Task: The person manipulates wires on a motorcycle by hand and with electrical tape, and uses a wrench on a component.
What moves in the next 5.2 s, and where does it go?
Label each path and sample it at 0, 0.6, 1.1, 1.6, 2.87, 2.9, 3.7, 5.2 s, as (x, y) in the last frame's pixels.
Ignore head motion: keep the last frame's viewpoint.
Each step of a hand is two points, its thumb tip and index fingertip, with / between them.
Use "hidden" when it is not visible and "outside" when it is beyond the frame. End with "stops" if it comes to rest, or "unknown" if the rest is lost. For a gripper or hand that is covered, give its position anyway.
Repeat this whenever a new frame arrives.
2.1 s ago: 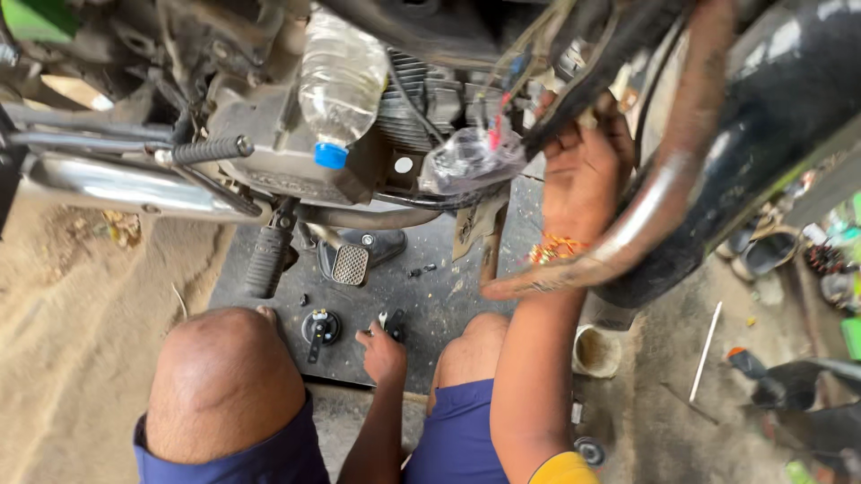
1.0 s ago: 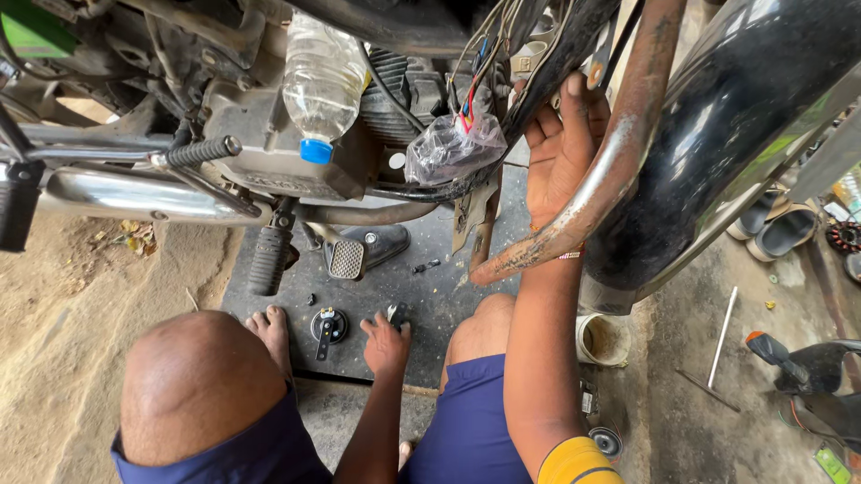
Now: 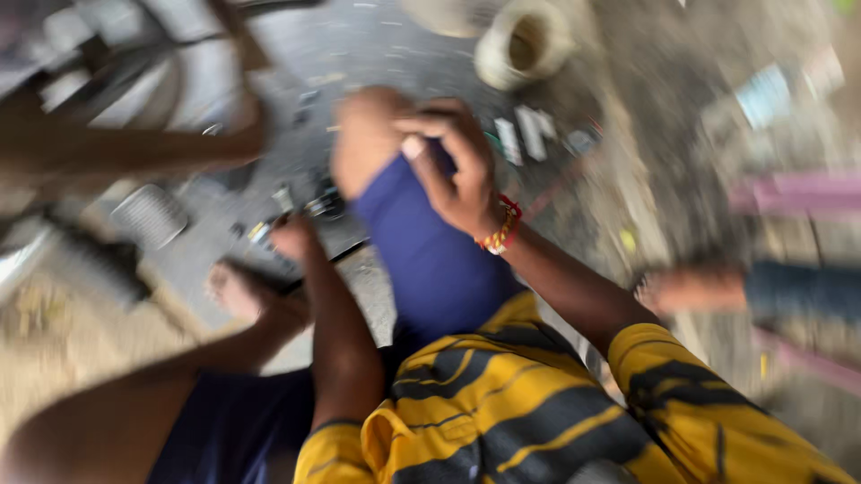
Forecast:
black electrical tape roll: hidden hidden hidden (315, 337) outside outside (51, 276) (87, 382)
small silver wrench: (287, 208) (287, 212) (328, 269) (252, 250) stops
left hand: (291, 215)/(287, 216) (292, 220)/(292, 219) (320, 288)/(319, 285) (240, 299)/(247, 293) outside outside outside outside
right hand: (420, 149)/(412, 130) (549, 125)/(555, 108) (579, 220)/(588, 221) (335, 336)/(322, 303) outside outside (59, 278)/(33, 267) (47, 386)/(34, 373)

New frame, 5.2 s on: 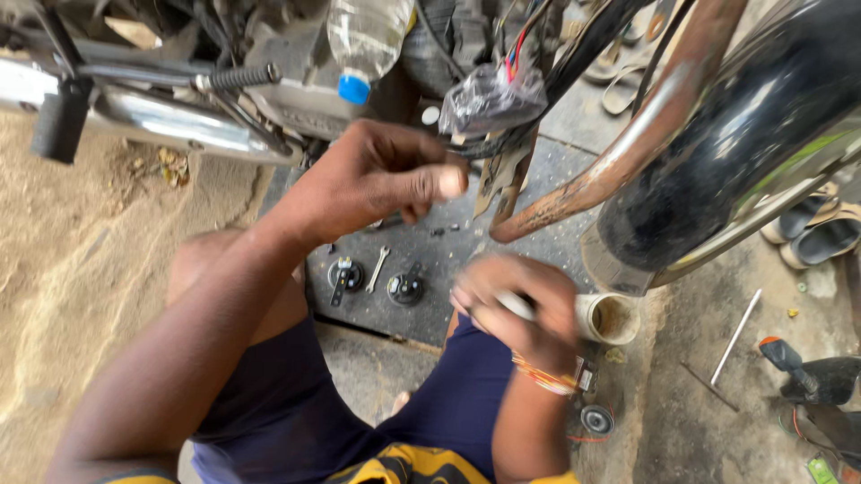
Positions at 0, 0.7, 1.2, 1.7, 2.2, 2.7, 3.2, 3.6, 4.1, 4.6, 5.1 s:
black electrical tape roll: (517, 305) (505, 83) (523, 87) (529, 66) (522, 74) (509, 108) (524, 110) (475, 92) (521, 100) (527, 106) (519, 116)
wire bundle with plastic-wrapped unit: (510, 67) (461, 14) (481, 41) (478, 29) (472, 38) (468, 36) (465, 44) (470, 35) (482, 44) (484, 41) (487, 55)
left hand: (451, 185)/(456, 170) (454, 39)/(457, 26) (466, 53)/(482, 50) (471, 56)/(476, 26) (468, 59)/(471, 59) (466, 74)/(459, 57) (471, 89)/(477, 57) (464, 57)/(464, 54) (474, 118)/(495, 78) (500, 85)/(510, 72) (507, 97)/(498, 94)
right hand: (498, 294)/(484, 284) (513, 59)/(500, 50) (527, 49)/(519, 49) (491, 50)/(493, 53) (484, 71)/(490, 70) (501, 67)/(493, 77) (584, 36)/(503, 76) (507, 109)/(493, 64) (503, 110)/(533, 59) (503, 114)/(528, 80) (484, 130)/(528, 72)

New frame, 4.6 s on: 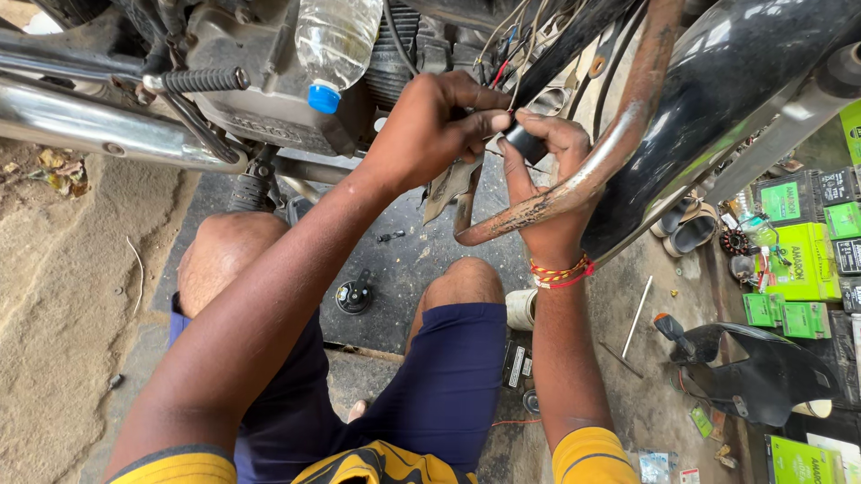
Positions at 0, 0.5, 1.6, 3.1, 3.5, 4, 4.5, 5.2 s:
black electrical tape roll: (526, 141) (517, 148) (501, 151) (526, 187) (545, 204) (571, 228) (599, 252) (533, 171)
wire bundle with plastic-wrapped unit: (499, 83) (499, 95) (507, 83) (481, 110) (489, 109) (491, 110) (480, 120) (495, 108)
left hand: (503, 120)/(508, 108) (508, 130)/(495, 125) (494, 115)/(490, 100) (517, 177)/(519, 168) (515, 166)/(513, 176) (525, 168)/(515, 187) (516, 160)/(506, 171) (520, 171)/(491, 119)
right hand: (502, 145)/(531, 121) (484, 157)/(527, 112) (510, 125)/(506, 118) (533, 206)/(539, 149) (513, 181)/(521, 186) (540, 206)/(532, 193) (665, 232)/(599, 229) (539, 135)/(531, 131)

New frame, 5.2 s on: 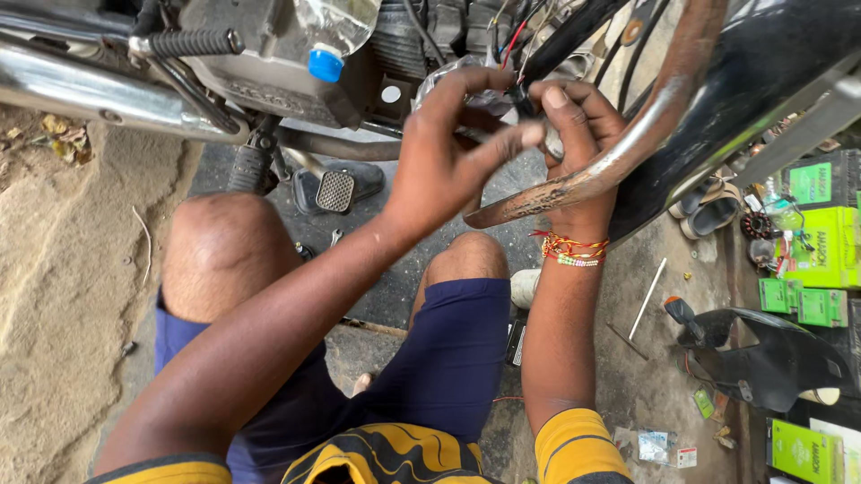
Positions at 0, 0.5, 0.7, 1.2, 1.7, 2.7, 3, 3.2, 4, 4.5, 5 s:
black electrical tape roll: (549, 137) (565, 138) (568, 141) (559, 117) (584, 116) (572, 134) (569, 139) (573, 138) (572, 104) (560, 118) (559, 125)
wire bundle with plastic-wrapped unit: (509, 62) (519, 57) (519, 56) (523, 45) (539, 35) (527, 45) (532, 47) (527, 40) (538, 39) (529, 36) (528, 35)
left hand: (535, 136)/(503, 75) (548, 159)/(516, 67) (547, 143)/(535, 78) (508, 55)/(517, 71) (535, 83)/(531, 90) (531, 82)/(523, 73) (535, 94)/(541, 79) (527, 102)/(535, 70) (531, 74)/(518, 76) (528, 80)/(535, 63) (529, 72)/(524, 69)
right hand: (558, 95)/(548, 91) (562, 102)/(556, 103) (571, 96)/(562, 102) (539, 102)/(538, 84) (567, 76)/(559, 79) (556, 85)/(547, 83) (578, 95)/(566, 99) (591, 78)/(558, 99) (550, 69)/(544, 75) (549, 78)/(547, 78) (535, 81)/(540, 85)

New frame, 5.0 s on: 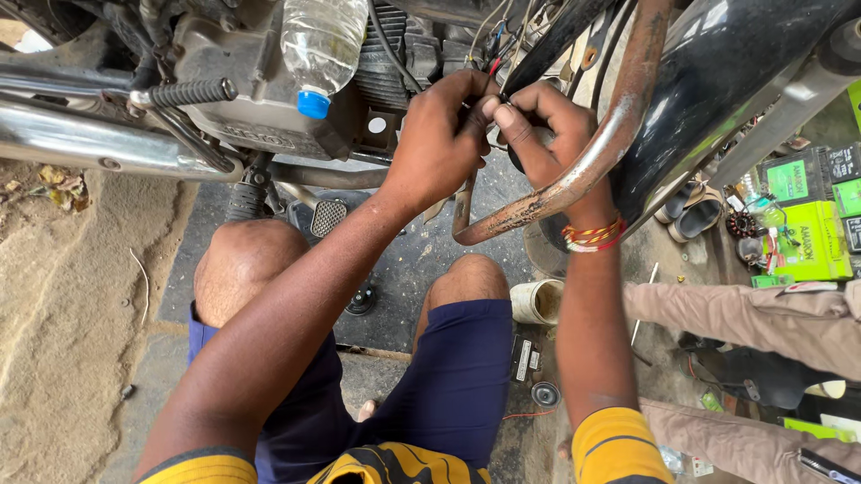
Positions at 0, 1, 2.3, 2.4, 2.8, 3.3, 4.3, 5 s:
black electrical tape roll: (527, 148) (540, 164) (525, 150) (524, 147) (525, 140) (532, 153) (525, 176) (487, 286)
wire bundle with plastic-wrapped unit: (492, 73) (504, 82) (505, 79) (503, 76) (503, 75) (502, 72) (513, 75) (492, 112)
left hand: (496, 104)/(492, 101) (507, 140)/(505, 100) (500, 100)/(479, 98) (501, 99)/(485, 96) (506, 104)/(494, 99) (498, 93)/(490, 89) (511, 107)/(505, 101) (483, 123)/(483, 107)
right hand: (502, 111)/(507, 114) (526, 118)/(522, 133) (517, 106)/(519, 90) (515, 102)/(515, 92) (515, 89)/(509, 90) (518, 105)/(513, 86) (524, 123)/(525, 138) (584, 258)/(576, 261)

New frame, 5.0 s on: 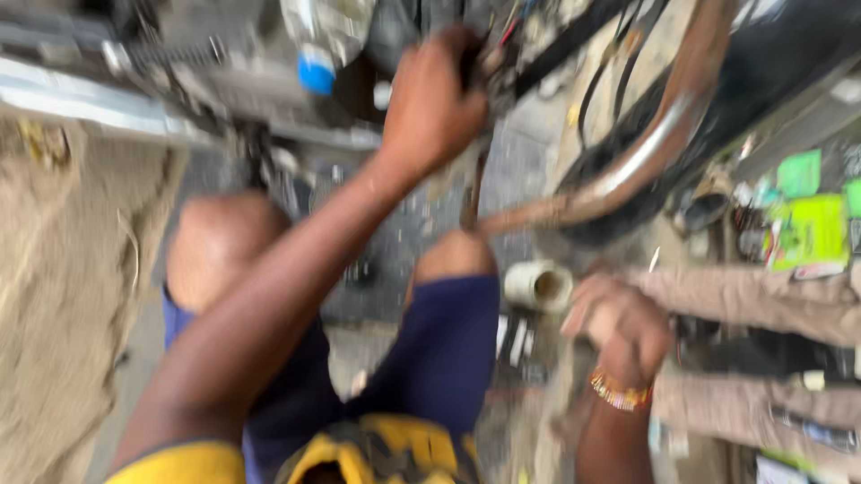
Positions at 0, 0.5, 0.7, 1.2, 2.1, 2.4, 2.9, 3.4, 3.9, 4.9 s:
black electrical tape roll: (497, 255) (475, 316) (457, 316) (418, 306) (419, 234) (418, 211) (427, 216) (419, 214) (418, 218) (425, 219)
wire bundle with plastic-wrapped unit: (503, 48) (516, 25) (511, 0) (489, 42) stops
left hand: (492, 64)/(493, 44) (500, 47)/(503, 41) (521, 50)/(496, 51) (449, 18)/(442, 24) (383, 107)/(369, 97) (388, 205)/(397, 187) (411, 203)/(404, 179) (408, 215)/(400, 184) (393, 206)/(395, 172) (407, 214)/(416, 190)
right hand: (606, 221)/(597, 224) (480, 276)/(466, 283) (456, 274)/(441, 284) (409, 268)/(391, 264) (434, 173)/(398, 179) (448, 136)/(415, 134) (445, 137)/(421, 140) (439, 135)/(420, 139) stops

